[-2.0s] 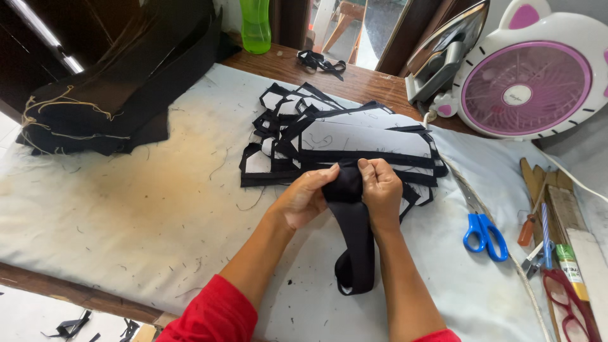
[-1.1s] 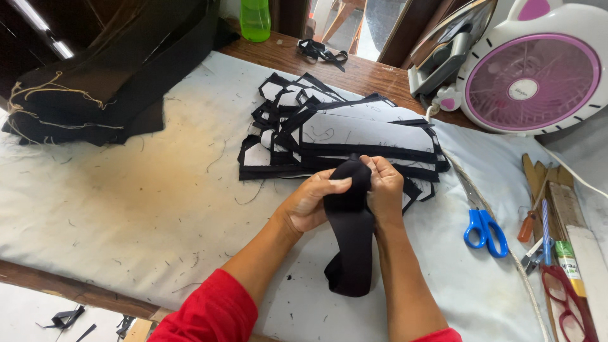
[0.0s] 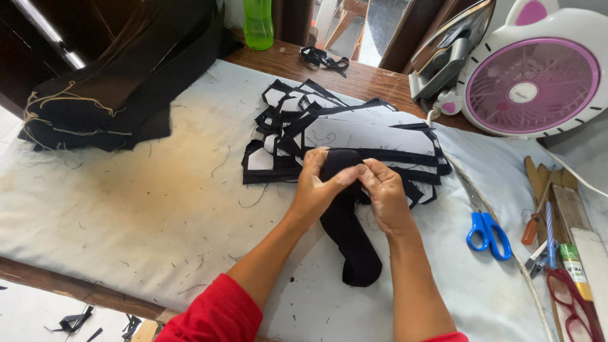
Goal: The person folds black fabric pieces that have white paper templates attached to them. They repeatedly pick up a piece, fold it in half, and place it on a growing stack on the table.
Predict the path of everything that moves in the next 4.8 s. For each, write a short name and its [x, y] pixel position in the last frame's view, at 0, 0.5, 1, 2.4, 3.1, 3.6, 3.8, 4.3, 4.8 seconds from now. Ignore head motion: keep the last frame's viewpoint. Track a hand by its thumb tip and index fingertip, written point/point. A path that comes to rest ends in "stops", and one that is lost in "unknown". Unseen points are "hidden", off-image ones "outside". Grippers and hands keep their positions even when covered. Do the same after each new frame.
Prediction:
black fabric strip with white lining: [342, 220] [321, 197] [337, 153] [190, 135] stops
black fabric strip with white lining: [367, 140] [367, 140] [367, 140] [367, 140] [373, 147] [345, 173] [343, 172] [337, 177] [326, 187]
left hand: [358, 175]/[343, 162] [296, 135]/[275, 124] [280, 130]/[277, 130] [302, 137]/[287, 128] [332, 139]/[334, 138] [318, 136]/[318, 120] [325, 145]/[312, 117] [315, 138]/[306, 123] [289, 136]/[287, 155]
right hand: [362, 165]/[353, 172] [318, 201]/[323, 201] [404, 155]/[400, 159] [391, 155]/[386, 149] [387, 157]/[425, 126] [348, 165]/[345, 163] [343, 160]/[340, 163] [339, 164]/[335, 166] [330, 179]/[331, 153]

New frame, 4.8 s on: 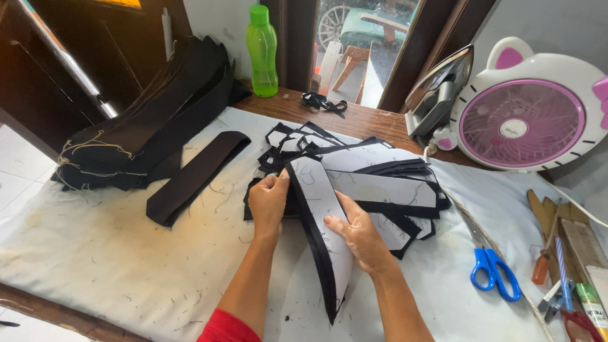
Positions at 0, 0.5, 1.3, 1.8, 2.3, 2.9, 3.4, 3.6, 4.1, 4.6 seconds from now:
black fabric strip with white lining: [323, 223] [324, 236] [325, 263] [338, 259] [346, 258] [341, 260] [339, 234] [381, 203] [319, 216] [353, 246]
left hand: [288, 175]/[287, 192] [288, 176]/[299, 188] [335, 202]/[333, 202] [333, 218]/[334, 208] [351, 216]/[349, 209] [333, 210]/[338, 197] [328, 198]/[327, 185] [330, 241]/[347, 235] [301, 173]/[300, 154] [340, 191]/[348, 178]
right hand: [323, 216]/[325, 191] [318, 221]/[321, 189] [338, 212]/[332, 208] [357, 204]/[357, 208] [352, 215]/[356, 210] [336, 221]/[333, 214] [345, 218]/[351, 215] [384, 220]/[376, 226] [356, 232]/[332, 231] [345, 199]/[344, 198]

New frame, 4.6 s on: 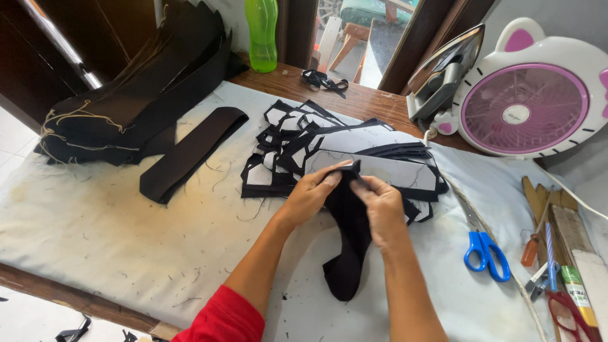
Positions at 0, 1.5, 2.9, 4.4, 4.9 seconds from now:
black fabric strip with white lining: [352, 228] [369, 243] [371, 247] [366, 234] [381, 248]
left hand: [343, 172]/[351, 159] [357, 206]/[357, 203] [361, 204]/[365, 196] [364, 196]/[366, 176] [358, 189]/[351, 165]
right hand: [347, 181]/[345, 180] [379, 174]/[374, 195] [382, 174]/[380, 196] [373, 171]/[367, 173] [372, 197]/[378, 209]

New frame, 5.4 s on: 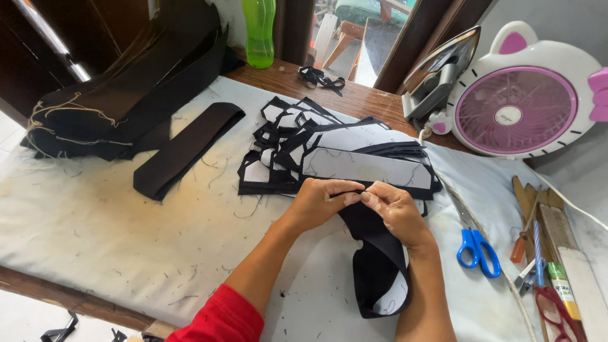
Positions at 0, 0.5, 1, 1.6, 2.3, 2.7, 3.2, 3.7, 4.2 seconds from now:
black fabric strip with white lining: [378, 247] [335, 193] [340, 170] [334, 165] [179, 142] stops
black fabric strip with white lining: [368, 169] [368, 169] [368, 169] [368, 169] [368, 169] [371, 175] [342, 198] [337, 219] [333, 224]
left hand: [356, 198]/[361, 184] [290, 146]/[293, 143] [271, 143]/[270, 142] [265, 146]/[271, 136] [275, 154]/[264, 140] [324, 179]/[323, 180] [313, 178]/[319, 173] [316, 160]/[322, 153] [313, 166]/[305, 175]
right hand: [363, 194]/[368, 209] [364, 205]/[369, 210] [402, 171]/[401, 173] [398, 185]/[395, 178] [397, 174]/[390, 170] [367, 178]/[378, 158] [347, 208]/[344, 191] [348, 187]/[348, 192] [339, 184]/[340, 170]

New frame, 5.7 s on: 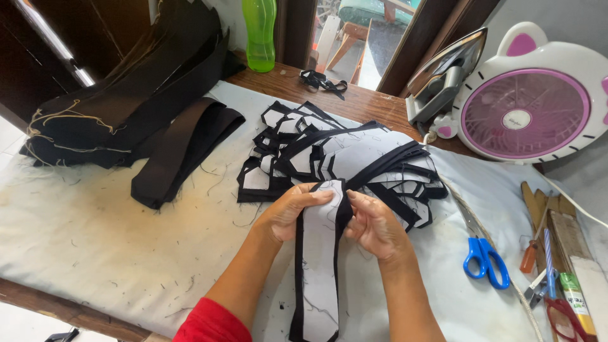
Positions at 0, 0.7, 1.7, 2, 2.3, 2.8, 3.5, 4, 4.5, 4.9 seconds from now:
black fabric strip with white lining: [318, 258] [320, 249] [330, 258] [312, 243] [323, 248] [383, 175] [327, 249] [327, 254] [338, 252] [346, 252]
left hand: [334, 198]/[333, 199] [329, 196]/[334, 185] [319, 193]/[317, 187] [290, 167]/[290, 156] [311, 178]/[310, 190] [307, 162]/[309, 175] [343, 193]/[328, 155] [336, 198]/[340, 184] [332, 180]/[346, 190] [346, 201]/[346, 200]
right hand: [348, 195]/[342, 196] [333, 200]/[339, 198] [328, 210]/[326, 211] [307, 227]/[302, 216] [315, 215]/[332, 182] [427, 206]/[420, 212] [329, 200]/[334, 195] [351, 189]/[342, 187] [356, 181]/[347, 191] [366, 182]/[359, 193]

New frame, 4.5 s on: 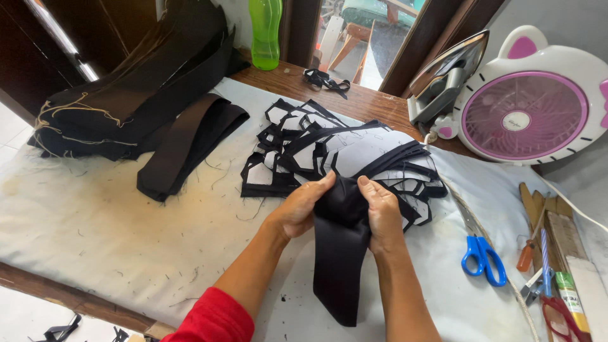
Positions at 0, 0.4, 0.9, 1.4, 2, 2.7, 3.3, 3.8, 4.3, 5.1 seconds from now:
black fabric strip with white lining: [340, 247] [348, 247] [364, 250] [346, 251] [343, 250] [346, 246] [327, 193] [339, 196] [328, 162] [321, 171]
left hand: [336, 176]/[349, 186] [350, 196]/[350, 195] [351, 215]/[356, 204] [339, 218]/[347, 201] [350, 205]/[353, 195] [346, 183]/[334, 183] [303, 159]/[308, 159] [342, 171]/[338, 174] [337, 166]/[338, 174] [260, 155]/[260, 153]
right hand: [359, 177]/[350, 187] [369, 179]/[362, 190] [370, 180]/[365, 190] [364, 180]/[358, 191] [362, 180]/[358, 193] [353, 184]/[344, 192] [340, 199]/[337, 194] [358, 172]/[337, 180] [343, 191]/[338, 191] [380, 177]/[381, 184]

